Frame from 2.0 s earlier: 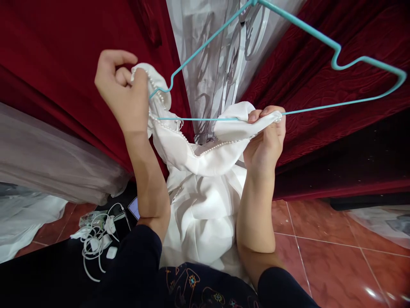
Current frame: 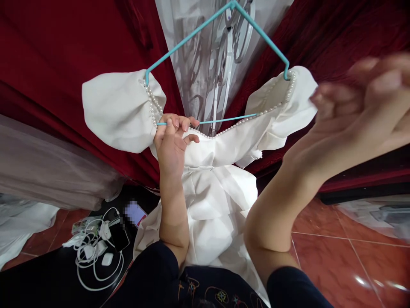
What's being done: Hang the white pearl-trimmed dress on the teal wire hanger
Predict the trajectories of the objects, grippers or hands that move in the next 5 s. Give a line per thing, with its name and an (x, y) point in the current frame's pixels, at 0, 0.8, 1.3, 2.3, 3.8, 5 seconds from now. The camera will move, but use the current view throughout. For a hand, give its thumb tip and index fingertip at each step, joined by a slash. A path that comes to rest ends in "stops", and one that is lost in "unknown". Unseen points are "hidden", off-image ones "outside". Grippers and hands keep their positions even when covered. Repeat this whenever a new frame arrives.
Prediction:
white pearl-trimmed dress: (213, 180) (209, 182) (206, 181) (200, 177) (211, 182) (209, 196)
teal wire hanger: (221, 121) (218, 123) (218, 122) (217, 122) (210, 122) (218, 120)
left hand: (177, 115)/(177, 129) (180, 133)/(189, 133) (168, 120)/(155, 108) (118, 120)/(117, 109) (170, 123)/(165, 125) (174, 123)/(173, 124)

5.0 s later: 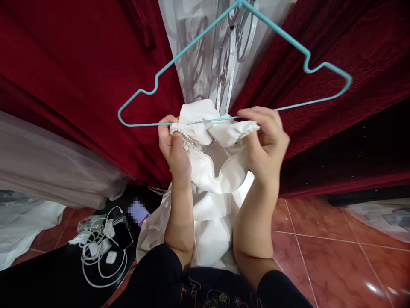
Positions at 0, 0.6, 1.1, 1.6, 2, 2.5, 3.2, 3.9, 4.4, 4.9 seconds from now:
white pearl-trimmed dress: (211, 195) (205, 191) (204, 188) (216, 189) (216, 190) (216, 183) (213, 180) (206, 182) stops
teal wire hanger: (221, 119) (218, 122) (230, 117) (236, 116) (237, 118) (237, 118) (224, 121) (219, 121) (216, 119) (215, 122)
left hand: (177, 123)/(176, 124) (117, 135)/(107, 131) (154, 65)/(148, 43) (182, 114)/(190, 109) (183, 115)/(185, 123) (182, 116)/(180, 124) (180, 119)/(178, 127) (180, 117)/(181, 127) (165, 119)/(185, 119) (153, 109)/(142, 82)
right hand: (254, 124)/(247, 112) (244, 126)/(237, 117) (244, 122)/(236, 118) (248, 124)/(239, 117) (274, 140)/(281, 135) (348, 125)/(335, 133) (389, 65)/(376, 91) (232, 133)/(224, 131) (250, 124)/(232, 116) (258, 116)/(244, 123)

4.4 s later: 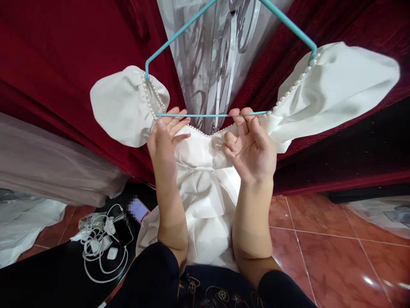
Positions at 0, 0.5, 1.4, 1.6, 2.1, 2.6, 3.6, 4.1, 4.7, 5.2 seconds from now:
white pearl-trimmed dress: (206, 180) (204, 178) (206, 183) (208, 182) (210, 181) (214, 178) (210, 195) (203, 188) (209, 187) (216, 186)
teal wire hanger: (215, 115) (214, 118) (213, 116) (210, 116) (212, 118) (211, 114) (221, 116) (227, 117) (234, 112) (237, 114)
left hand: (161, 116)/(182, 115) (149, 105)/(136, 76) (167, 125)/(161, 111) (164, 121)/(171, 117) (165, 122)/(170, 121) (153, 116)/(160, 116) (170, 132)/(169, 127) (111, 101)/(100, 94) (166, 91)/(171, 84) (186, 113)/(185, 115)
right hand: (251, 120)/(232, 112) (259, 111)/(245, 119) (253, 108)/(241, 116) (250, 110)/(240, 114) (276, 93)/(344, 47) (346, 76)/(342, 76) (240, 123)/(233, 115) (246, 125)/(237, 114) (243, 122)/(236, 113) (270, 132)/(271, 116)

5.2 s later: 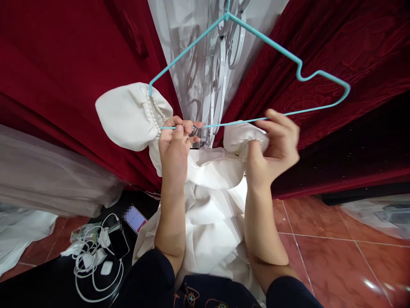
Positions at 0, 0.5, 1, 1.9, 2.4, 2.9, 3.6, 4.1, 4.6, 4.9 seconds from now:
white pearl-trimmed dress: (213, 192) (212, 183) (210, 186) (207, 186) (203, 185) (197, 183) (202, 188) (209, 187) (209, 190) (210, 192)
teal wire hanger: (229, 124) (221, 125) (215, 126) (217, 127) (217, 127) (213, 127) (210, 126) (209, 126) (212, 126) (217, 124)
left hand: (183, 122)/(182, 124) (181, 120)/(175, 124) (180, 120)/(175, 124) (184, 135)/(192, 134) (165, 119)/(146, 103) (109, 113)/(102, 112) (171, 129)/(170, 128) (164, 131)/(167, 129) (164, 131)/(164, 128) (166, 128)/(168, 128)
right hand: (261, 140)/(260, 125) (340, 85)/(359, 72) (340, 89)/(373, 52) (237, 126)/(232, 126) (239, 122)/(229, 128) (237, 123)/(233, 128) (235, 125)/(230, 126) unknown

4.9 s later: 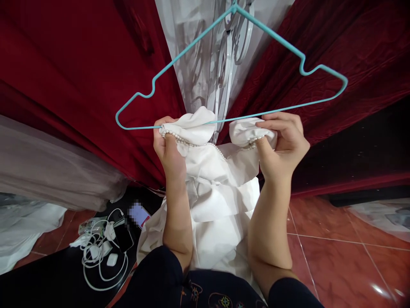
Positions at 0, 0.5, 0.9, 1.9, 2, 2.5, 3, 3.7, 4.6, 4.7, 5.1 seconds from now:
white pearl-trimmed dress: (213, 188) (210, 189) (205, 194) (214, 189) (214, 189) (217, 184) (217, 181) (212, 181) (207, 182) (206, 182) (204, 180)
teal wire hanger: (221, 121) (223, 121) (227, 120) (233, 120) (231, 120) (232, 122) (225, 123) (210, 122) stops
left hand: (170, 124)/(172, 125) (175, 131)/(175, 126) (133, 129)/(124, 115) (184, 113)/(195, 114) (186, 115)/(195, 118) (182, 116)/(187, 123) (179, 115)/(184, 122) (177, 113)/(181, 121) (171, 135)/(174, 132) (164, 136)/(160, 137) (154, 118)/(148, 92)
right hand: (258, 133)/(259, 126) (250, 114)/(249, 125) (247, 115)/(256, 125) (243, 119)/(247, 127) (246, 121)/(246, 127) (346, 115)/(353, 113) (345, 77)/(343, 88) (320, 78)/(317, 58) (243, 131)/(234, 120) (240, 131)/(234, 121) (250, 124)/(240, 123)

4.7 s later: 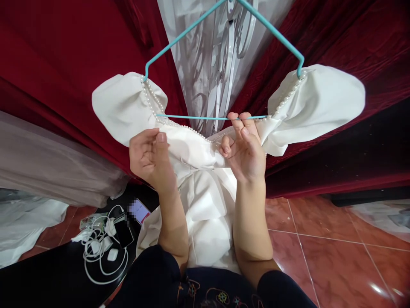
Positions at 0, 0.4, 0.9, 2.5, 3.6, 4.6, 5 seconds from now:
white pearl-trimmed dress: (205, 180) (203, 178) (201, 176) (201, 175) (215, 181) (214, 182) (212, 188)
left hand: (162, 133)/(157, 133) (152, 115)/(146, 87) (111, 99)/(118, 89) (114, 103)/(117, 104) (150, 110)/(166, 117) (150, 104)/(160, 109) (163, 109)/(171, 112)
right hand: (240, 128)/(234, 117) (251, 121)/(240, 120) (249, 123)/(241, 117) (250, 121)/(246, 110) (244, 112)/(235, 118) (310, 117)/(314, 113) (230, 130)/(221, 117)

